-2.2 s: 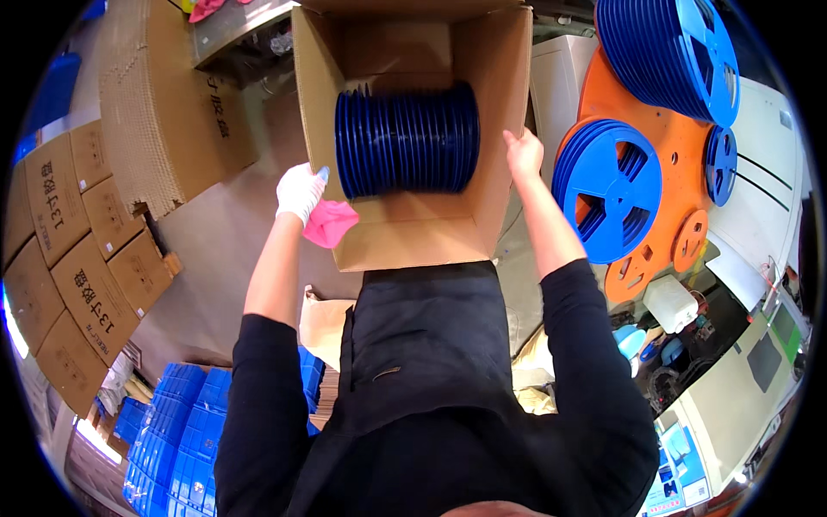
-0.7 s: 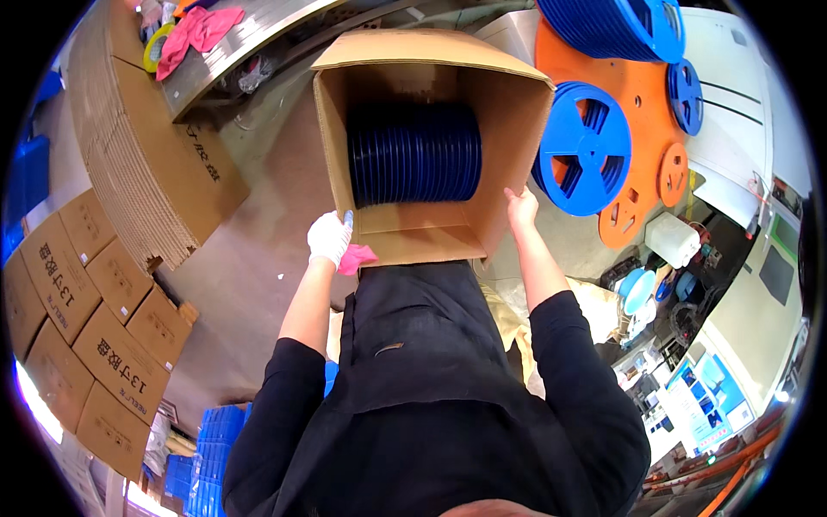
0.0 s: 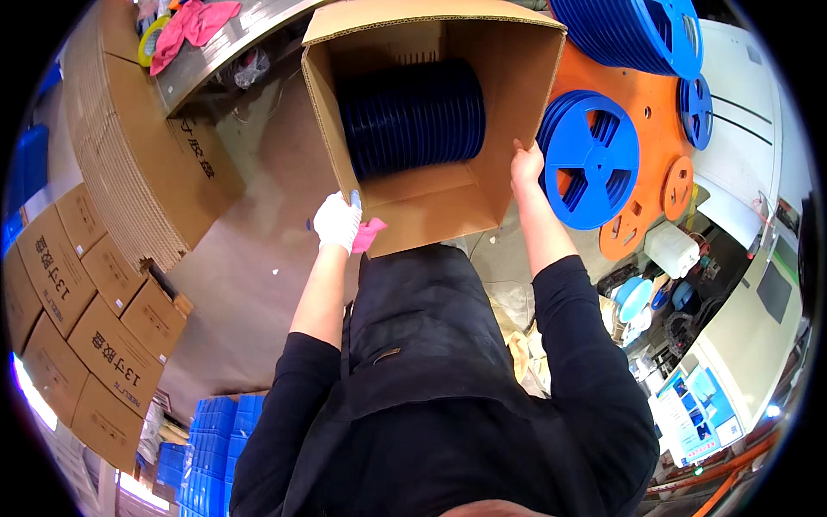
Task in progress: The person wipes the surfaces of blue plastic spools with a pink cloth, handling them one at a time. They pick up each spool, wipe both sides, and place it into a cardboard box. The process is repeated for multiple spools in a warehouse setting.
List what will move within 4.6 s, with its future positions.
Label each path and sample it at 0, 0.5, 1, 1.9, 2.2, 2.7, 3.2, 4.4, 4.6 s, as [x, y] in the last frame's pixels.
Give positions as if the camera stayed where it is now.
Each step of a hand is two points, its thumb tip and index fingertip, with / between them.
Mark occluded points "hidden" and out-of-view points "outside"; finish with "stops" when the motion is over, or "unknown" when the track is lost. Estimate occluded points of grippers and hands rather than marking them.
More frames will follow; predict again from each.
open cardboard box of blue spools: [424, 127] [418, 126] [444, 103] stops
pink cloth: [367, 234] [375, 241] [372, 225] [410, 268] [421, 261] [433, 228] [421, 225] [421, 255] [453, 246]
small stack of blue spools: [591, 159] [591, 159] [591, 159] [590, 160] [615, 171] [657, 224] [647, 218] [606, 171] [616, 171]
left hand: [357, 190]/[347, 201] [357, 201]/[348, 211] [349, 187]/[334, 192] [392, 242]/[384, 239] [405, 234]/[398, 231] [424, 195]/[418, 193] [415, 189]/[409, 187] [406, 227]/[400, 223] [455, 214]/[449, 210]
right hand: [517, 139]/[519, 128] [510, 130]/[515, 119] [551, 206]/[569, 184] [546, 206]/[558, 193] [577, 225]/[589, 209] [688, 295]/[687, 273] [689, 312]/[688, 283] [570, 192]/[589, 175] [584, 198]/[603, 185]

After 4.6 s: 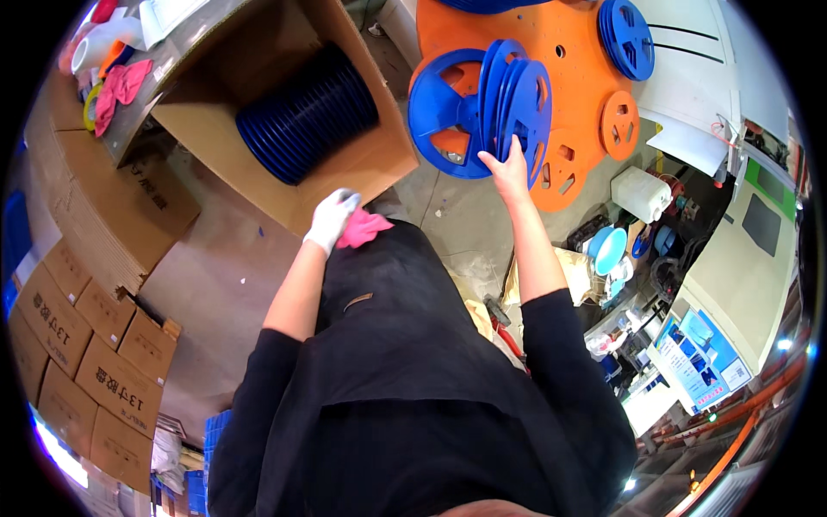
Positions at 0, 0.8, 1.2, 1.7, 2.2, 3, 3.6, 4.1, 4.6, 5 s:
pink cloth: [363, 227] [381, 211] [398, 257] [432, 258] [362, 250] [422, 322] [422, 331] [420, 333] [383, 329] [378, 317]
small stack of blue spools: [519, 116] [522, 133] [484, 112] stops
blue plastic spool disc: [461, 112] [431, 102] [370, 135] [426, 150] [509, 214] [520, 346] [508, 351] [492, 369] [463, 337] [463, 330]
left hand: [357, 198]/[354, 195] [386, 163]/[387, 159] [421, 228]/[399, 208] [442, 257]/[443, 235] [370, 220]/[364, 192] [444, 302]/[450, 283] [442, 312]/[450, 299] [441, 316]/[447, 301] [395, 310]/[394, 293] [386, 298]/[381, 280]
right hand: [482, 152]/[505, 134] [474, 161]/[497, 146] [431, 150]/[461, 122] [481, 201]/[469, 185] [541, 270]/[535, 253] [515, 368]/[514, 357] [499, 376]/[499, 364] [484, 372]/[489, 367] [441, 340]/[458, 330] [424, 297]/[438, 286]

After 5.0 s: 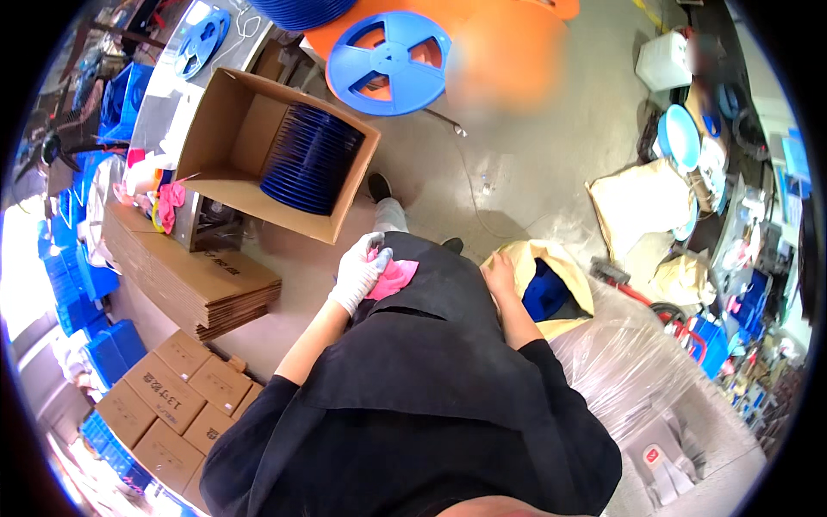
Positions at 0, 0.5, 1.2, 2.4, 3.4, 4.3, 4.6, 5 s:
pink cloth: [393, 277] [340, 275] [299, 194] [305, 73] hidden [251, 185] [261, 194] [296, 166]
small stack of blue spools: [390, 61] [397, 68] [410, 32] [375, 73] [390, 44] [447, 65] [443, 63] [437, 71]
blue plastic spool: hidden hidden hidden [356, 71] [315, 42] [244, 74] [244, 91] [255, 139]
left hand: [389, 252]/[381, 238] [335, 292]/[335, 286] [294, 195]/[297, 189] [319, 103]/[319, 88] [279, 145]/[273, 109] [224, 149]/[243, 142] [230, 163]/[246, 157] [268, 156]/[272, 155]
right hand: [483, 266]/[495, 250] [377, 132]/[381, 96] outside/[442, 6] [450, 27]/[426, 36] outside outside/[452, 14] outside/[449, 15] [468, 12]/[447, 32]

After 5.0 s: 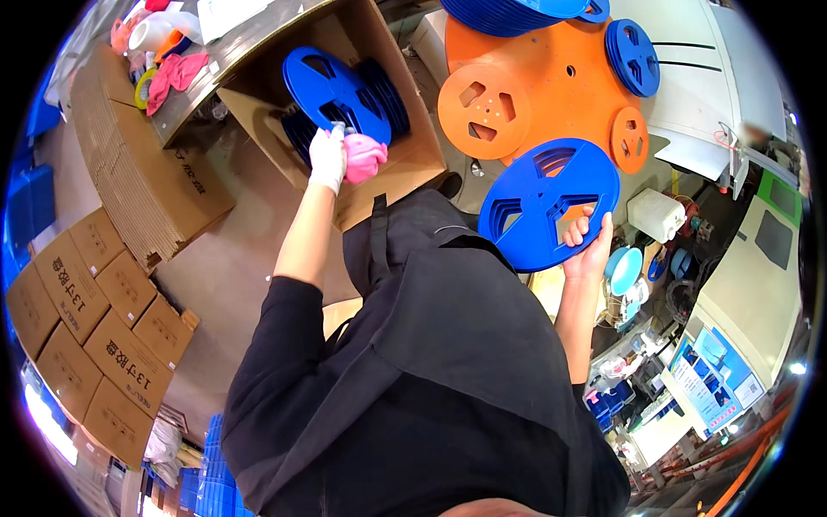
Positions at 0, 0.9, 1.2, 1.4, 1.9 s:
pink cloth: [363, 156] [403, 111] [406, 118] [405, 121] [409, 109]
blue plastic spool: [336, 96] [363, 62] stops
left hand: [340, 125]/[343, 126] [379, 83]/[376, 89] [380, 90]/[378, 96] [379, 91]/[377, 97] [391, 80]/[375, 78]

